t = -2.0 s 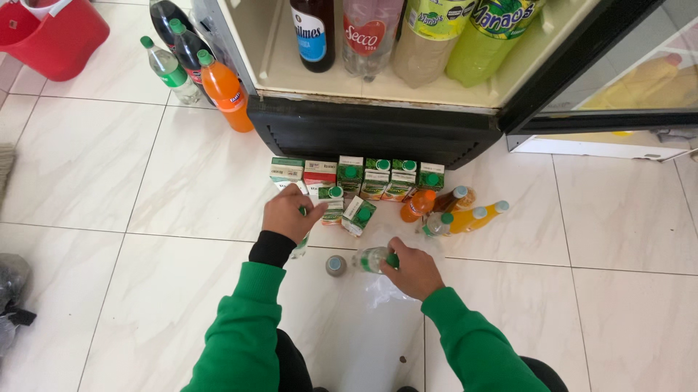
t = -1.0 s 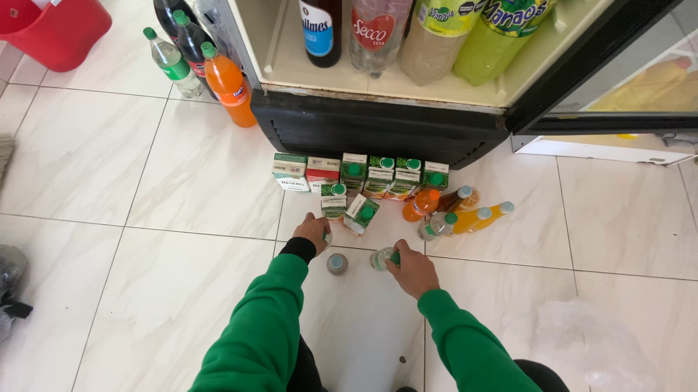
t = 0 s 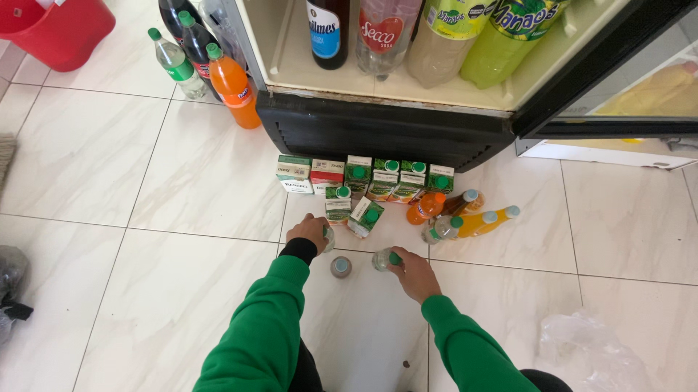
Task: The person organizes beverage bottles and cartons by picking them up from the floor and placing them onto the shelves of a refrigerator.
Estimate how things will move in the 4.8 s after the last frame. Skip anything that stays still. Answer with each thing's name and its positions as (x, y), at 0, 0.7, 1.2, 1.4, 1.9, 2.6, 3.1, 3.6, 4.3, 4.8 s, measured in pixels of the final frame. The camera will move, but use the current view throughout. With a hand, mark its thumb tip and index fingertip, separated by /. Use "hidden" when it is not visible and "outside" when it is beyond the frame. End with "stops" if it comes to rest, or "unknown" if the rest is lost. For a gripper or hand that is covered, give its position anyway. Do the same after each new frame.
small brownish drink bottle with pale blue cap: (340, 267) (340, 267) (343, 267) (343, 267) (345, 264) (348, 249) stops
small orange Fanta bottle: (425, 208) (425, 208) (425, 208) (425, 208) (425, 208) (425, 208) (425, 208) (425, 208) (422, 214) (420, 228)
left hand: (326, 240)/(327, 228) (326, 242)/(326, 223) (344, 283)/(339, 260) (343, 277)/(347, 260) (345, 270)/(346, 258) (352, 251)/(353, 243) (352, 258)/(358, 237) (378, 351)/(379, 324) (365, 338)/(359, 316) (357, 318)/(351, 293)
right hand: (389, 265)/(390, 250) (421, 279)/(419, 263) (407, 307)/(406, 293) (417, 300)/(413, 287) (450, 266)/(453, 258) (456, 266)/(449, 255) (442, 251)/(443, 239) (453, 197)/(452, 188) (429, 213)/(430, 202) (428, 221)/(429, 214)

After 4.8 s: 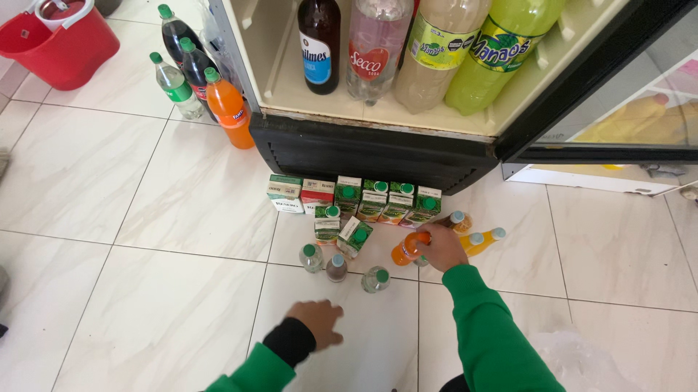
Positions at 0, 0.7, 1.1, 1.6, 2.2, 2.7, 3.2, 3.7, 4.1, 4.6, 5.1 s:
small clear Sprite bottle with green cap: (312, 257) (315, 258) (315, 259) (317, 259) (317, 260) (308, 249) (284, 242) (299, 272) (303, 271) (321, 251) hidden
small clear Sprite bottle with green cap: (375, 280) (375, 280) (375, 280) (375, 280) (375, 280) (375, 280) (373, 282) (373, 281) (372, 277) (381, 244) hidden
small orange Fanta bottle: (409, 248) (414, 255) (414, 261) (416, 268) (412, 281) (411, 282) (414, 280) stops
left hand: (344, 339)/(339, 314) (313, 265)/(314, 243) (311, 263)/(312, 245) (314, 264)/(313, 245) (312, 260)/(312, 248) (306, 233)/(296, 232) (239, 198)/(258, 202) (280, 213)/(300, 227) (305, 209)/(310, 223) (327, 191)/(338, 200) unknown
right hand: (416, 241)/(417, 235) (424, 255)/(422, 239) (427, 263)/(423, 250) (425, 264)/(422, 254) (422, 281)/(417, 270) (418, 284)/(416, 266) (378, 288)/(377, 273) (374, 280)/(380, 268) (377, 283)/(382, 270) (384, 231)/(388, 214) unknown

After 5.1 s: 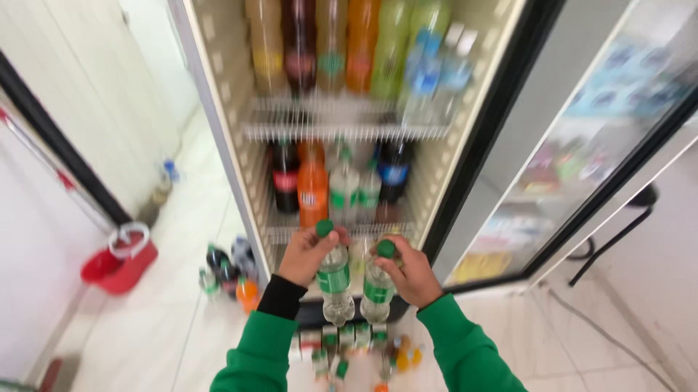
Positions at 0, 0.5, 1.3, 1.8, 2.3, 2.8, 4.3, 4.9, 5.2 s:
small clear Sprite bottle with green cap: (334, 274) (340, 157) (346, 56) (361, 56) (365, 55) (350, 47) (348, 57) (348, 57) (344, 62)
small clear Sprite bottle with green cap: (378, 283) (431, 173) (393, 45) (391, 60) (393, 67) (387, 64) (371, 57) (371, 53) (368, 63)
left hand: (339, 230)/(345, 233) (367, 119)/(359, 115) (360, 27)/(347, 29) (376, 27)/(369, 36) (382, 45)/(362, 34) (363, 48)/(350, 35) (345, 85)/(334, 78) (348, 91)/(335, 80) (356, 95)/(348, 89)
right hand: (375, 260)/(378, 243) (436, 137)/(444, 125) (391, 13)/outside (391, 30)/(397, 17) (397, 37)/(398, 29) (391, 34)/(388, 26) (359, 90)/(364, 79) (363, 92)/(368, 82) (376, 105)/(377, 97)

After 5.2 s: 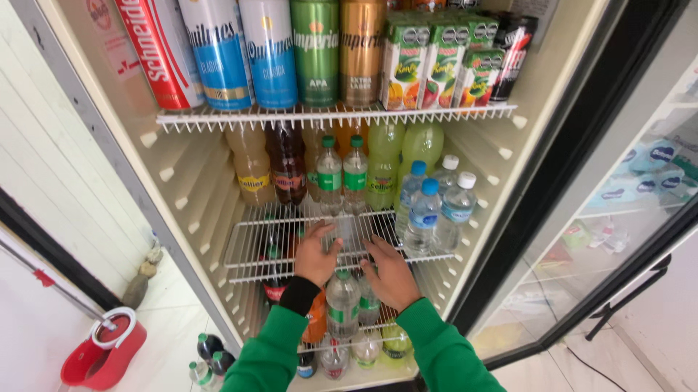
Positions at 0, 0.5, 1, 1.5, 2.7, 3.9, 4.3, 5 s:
small orange Fanta bottle: hidden hidden outside outside outside outside outside (336, 238)
small clear Sprite bottle with green cap: hidden hidden hidden outside outside outside outside (359, 204)
left hand: (340, 236)/(332, 224) (366, 371)/(358, 356) outside outside outside outside outside (344, 217)/(331, 199)
right hand: (363, 260)/(364, 242) (398, 374)/(392, 348) outside outside outside outside outside (355, 198)/(359, 179)

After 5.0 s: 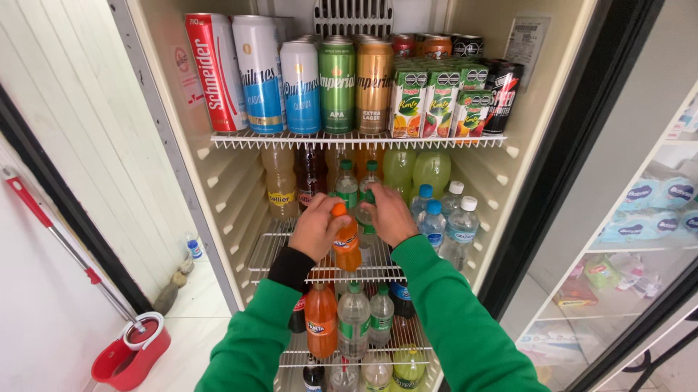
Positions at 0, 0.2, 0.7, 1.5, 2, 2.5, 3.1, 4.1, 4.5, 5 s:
small orange Fanta bottle: (345, 240) (343, 236) (343, 223) (357, 226) (366, 229) (378, 208) (373, 209) stops
small clear Sprite bottle with green cap: (366, 213) (361, 214) (357, 190) (356, 188) (357, 201) (343, 208) stops
left hand: (350, 218)/(341, 205) (346, 209)/(340, 198) (354, 221)/(343, 195) (345, 221)/(343, 221) (354, 227)/(348, 208) (353, 228)/(336, 205) (353, 227)/(336, 210) (353, 235)/(333, 216) (345, 243)/(327, 227) (347, 294)/(334, 278)
right hand: (361, 206)/(366, 190) (353, 197)/(357, 183) (350, 188)/(359, 170) (343, 246)/(357, 216) (355, 248)/(363, 222) (365, 223)/(380, 206) (365, 223)/(380, 205) (365, 230)/(391, 209) (378, 263)/(392, 241) (419, 326)/(426, 309)

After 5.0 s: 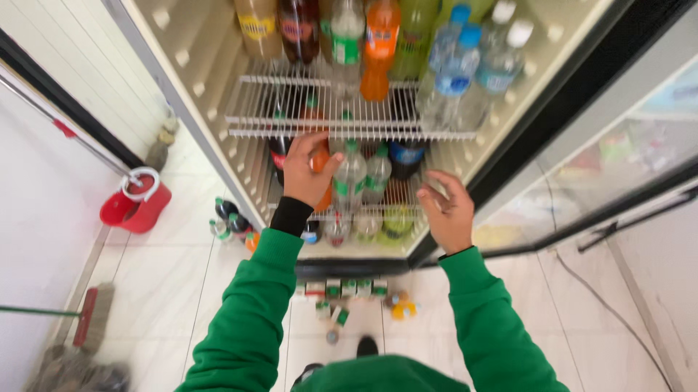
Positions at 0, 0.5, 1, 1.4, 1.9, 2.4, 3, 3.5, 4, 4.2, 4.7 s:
left hand: (342, 154)/(327, 135) (328, 291)/(319, 272) (320, 367)/(312, 346) outside outside outside outside (364, 359)/(359, 351) (345, 314)/(343, 308) (339, 318)/(337, 313) (354, 339)/(353, 332)
right hand: (420, 190)/(430, 173) (400, 317)/(407, 304) outside outside outside outside outside (422, 381)/(418, 380) (402, 334)/(400, 331) (393, 332)/(391, 329) (409, 304)/(410, 299)

